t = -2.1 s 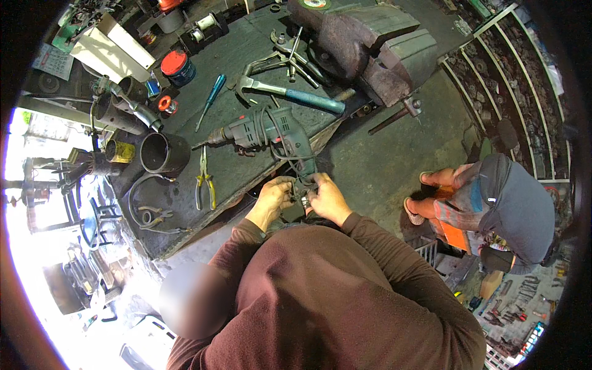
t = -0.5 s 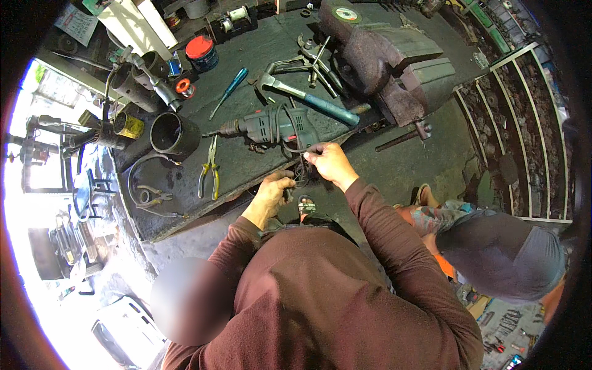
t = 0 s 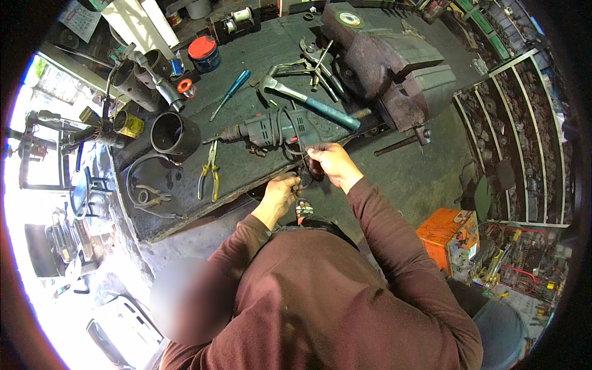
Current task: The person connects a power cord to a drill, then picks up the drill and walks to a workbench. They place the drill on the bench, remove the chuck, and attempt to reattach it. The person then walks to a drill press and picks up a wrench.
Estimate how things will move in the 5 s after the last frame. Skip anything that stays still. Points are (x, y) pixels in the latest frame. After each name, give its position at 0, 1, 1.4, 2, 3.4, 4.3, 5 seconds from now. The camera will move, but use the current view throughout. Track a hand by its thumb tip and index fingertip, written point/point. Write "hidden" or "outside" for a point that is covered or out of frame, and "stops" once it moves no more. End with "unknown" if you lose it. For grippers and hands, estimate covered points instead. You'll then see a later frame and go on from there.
dark drill power cord: (301, 157) (297, 155) (297, 152) (296, 155) (305, 170) (317, 189) (307, 200)
left hand: (297, 179)/(299, 176) (298, 171)/(297, 164) (296, 165)/(298, 159) (296, 163)/(303, 165) (318, 193)/(316, 179) (334, 221)/(331, 217) (320, 246)/(321, 230)
right hand: (308, 150)/(306, 155) (318, 150)/(309, 148) (317, 150)/(309, 141) (309, 166)/(310, 159) (361, 238)/(366, 239) (334, 229)/(330, 213) (338, 216)/(333, 198)

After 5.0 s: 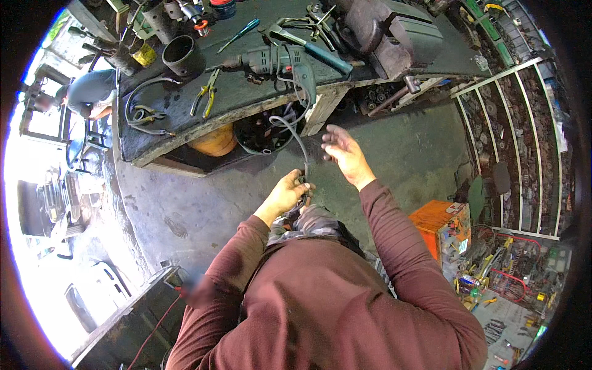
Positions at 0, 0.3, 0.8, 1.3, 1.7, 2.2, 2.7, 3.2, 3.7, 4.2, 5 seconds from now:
grey-green electric drill: (278, 62) (278, 62) (278, 62) (278, 62) (278, 62) (278, 62) (268, 65) (274, 60) (282, 50) (155, 98) (103, 261)
dark drill power cord: (296, 137) (285, 144) (300, 139) (246, 132) (253, 133) (253, 141) (245, 150) (246, 141) (246, 150) (163, 154) (105, 257)
left hand: (305, 187)/(307, 173) (302, 187)/(309, 171) (309, 181)/(314, 181) (240, 189)/(239, 187) (245, 194)/(242, 190) (249, 197)/(242, 191) (245, 205)/(237, 202) (250, 193)/(247, 190) (240, 199)/(235, 199) (156, 181)/(150, 171) (94, 274)/(97, 251)
right hand: (326, 150)/(322, 133) (317, 204)/(311, 193) (308, 204)/(302, 192) (353, 191)/(355, 190) (354, 174)/(356, 164) (285, 70)/(280, 40) (285, 80)/(264, 43) (286, 73)/(275, 41) (287, 65)/(285, 39) (168, 85)/(164, 81) (107, 251)/(103, 237)

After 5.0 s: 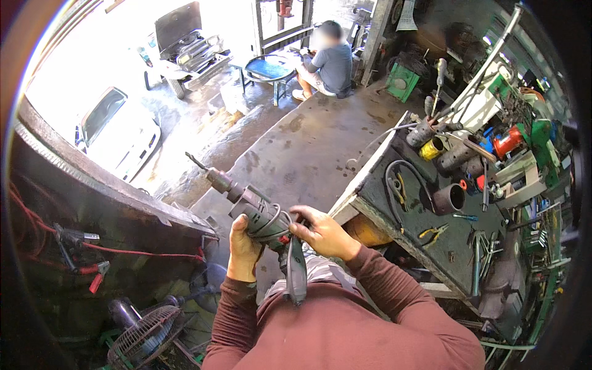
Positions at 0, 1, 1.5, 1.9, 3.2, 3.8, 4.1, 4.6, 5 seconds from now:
grey-green electric drill: (264, 220) (221, 149) (198, 124) (202, 114) (176, 121) (219, 125) (233, 122) (224, 90) (168, 74)
dark drill power cord: (274, 225) (261, 122) (241, 135) (248, 144) (235, 225) (240, 112) (244, 75) (284, 128) (229, 126)
left hand: (241, 214)/(262, 201) (200, 135)/(212, 133) (203, 117)/(186, 119) (213, 110)/(193, 108) (151, 118)/(164, 111) (201, 107)/(231, 102) (226, 107)/(253, 105) (206, 69)/(240, 58) (150, 59)/(176, 52)
right hand: (291, 230)/(293, 212) (298, 163)/(300, 164) (303, 191)/(310, 171) (263, 172)/(262, 165) (334, 220)/(337, 215) (272, 116)/(283, 112) (269, 66)/(267, 75) (257, 165)/(252, 168) (304, 216)/(307, 212)

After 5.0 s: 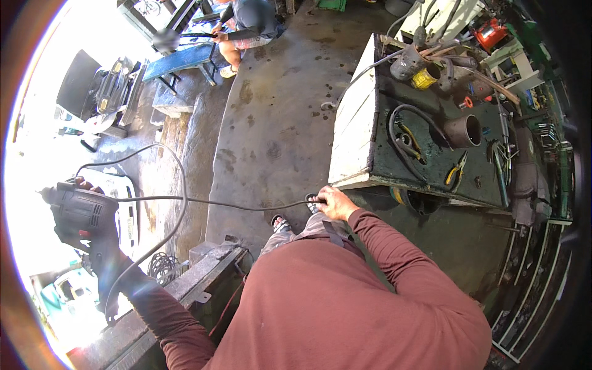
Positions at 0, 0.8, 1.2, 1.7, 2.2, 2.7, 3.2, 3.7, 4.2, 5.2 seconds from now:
grey-green electric drill: (85, 215) (97, 237) (144, 221) (150, 181) (111, 172) (108, 195) (112, 232) (103, 212) (100, 186) (232, 132)
dark drill power cord: (185, 199) (173, 215) (188, 193) (189, 205) (154, 168) (150, 159) (152, 203) (131, 192) (122, 166) (180, 179)
left hand: (59, 229)/(69, 183) (76, 243)/(78, 212) (115, 224)/(128, 197) (121, 185)/(143, 157) (88, 182)/(101, 144) (90, 208)/(93, 177) (96, 243)/(97, 215) (90, 220)/(95, 199) (84, 193)/(96, 175) (224, 111)/(262, 120)
right hand: (316, 207)/(316, 199) (326, 210)/(341, 205) (252, 170)/(250, 162) (176, 174)/(180, 166) (180, 176)/(171, 165) (227, 185)/(234, 181) (289, 170)/(295, 165) (253, 155)/(257, 153) (234, 126)/(236, 126) (272, 257)/(274, 258)

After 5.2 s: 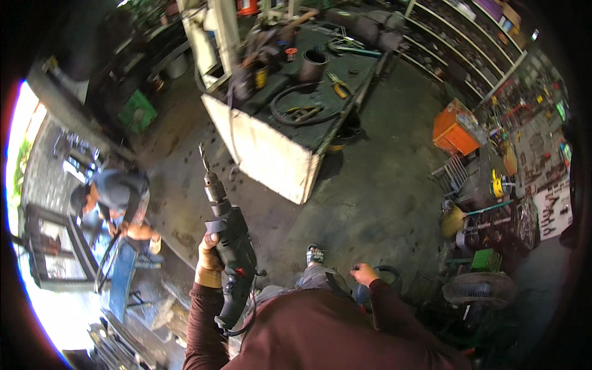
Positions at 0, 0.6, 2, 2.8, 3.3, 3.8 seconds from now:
grey-green electric drill: (233, 242) (359, 128) (374, 64) (364, 122) (346, 138) (328, 72)
dark drill power cord: (253, 310) (375, 199) (407, 77) (387, 116) (382, 131) (384, 72)
chuck key on wire tether: hidden (386, 177) hidden hidden (399, 92) (370, 65)
left hand: (213, 237)/(234, 215) (350, 110)/(357, 114) (382, 61)/(357, 61) (376, 124)/(333, 114) (356, 131)/(315, 132) (336, 68)/(309, 67)
right hand: (349, 272)/(350, 271) (387, 163)/(382, 170) (363, 83)/(356, 86) (398, 92)/(395, 92) (399, 89)/(391, 90) (369, 59)/(361, 62)

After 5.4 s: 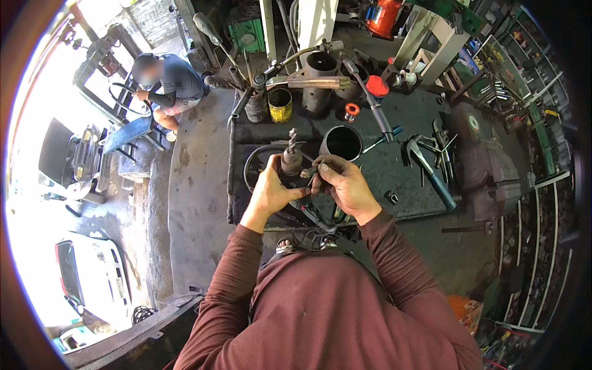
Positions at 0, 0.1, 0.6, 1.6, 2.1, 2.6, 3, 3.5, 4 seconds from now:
dark drill power cord: (340, 231) (340, 237) (326, 235) (321, 231) (314, 228) (305, 230) (311, 229) (320, 229) (325, 231)
chuck key on wire tether: (313, 173) (314, 180) (305, 168) (307, 160) (308, 153) (306, 151) (310, 159) stops
left hand: (308, 190)/(290, 157) (295, 182)/(285, 160) (299, 165)/(287, 154) (296, 164)/(295, 143) (301, 148)/(294, 145) (300, 166)/(299, 147) (299, 169)/(299, 150) (302, 163)/(299, 144) (303, 167)/(296, 150)
right hand: (318, 169)/(312, 165) (320, 174)/(312, 169) (314, 167)/(315, 170) (307, 160)/(315, 168) (318, 141)/(306, 149) (318, 135)/(312, 150) (310, 156)/(312, 160) (318, 161)/(317, 151) (307, 172)/(312, 169)

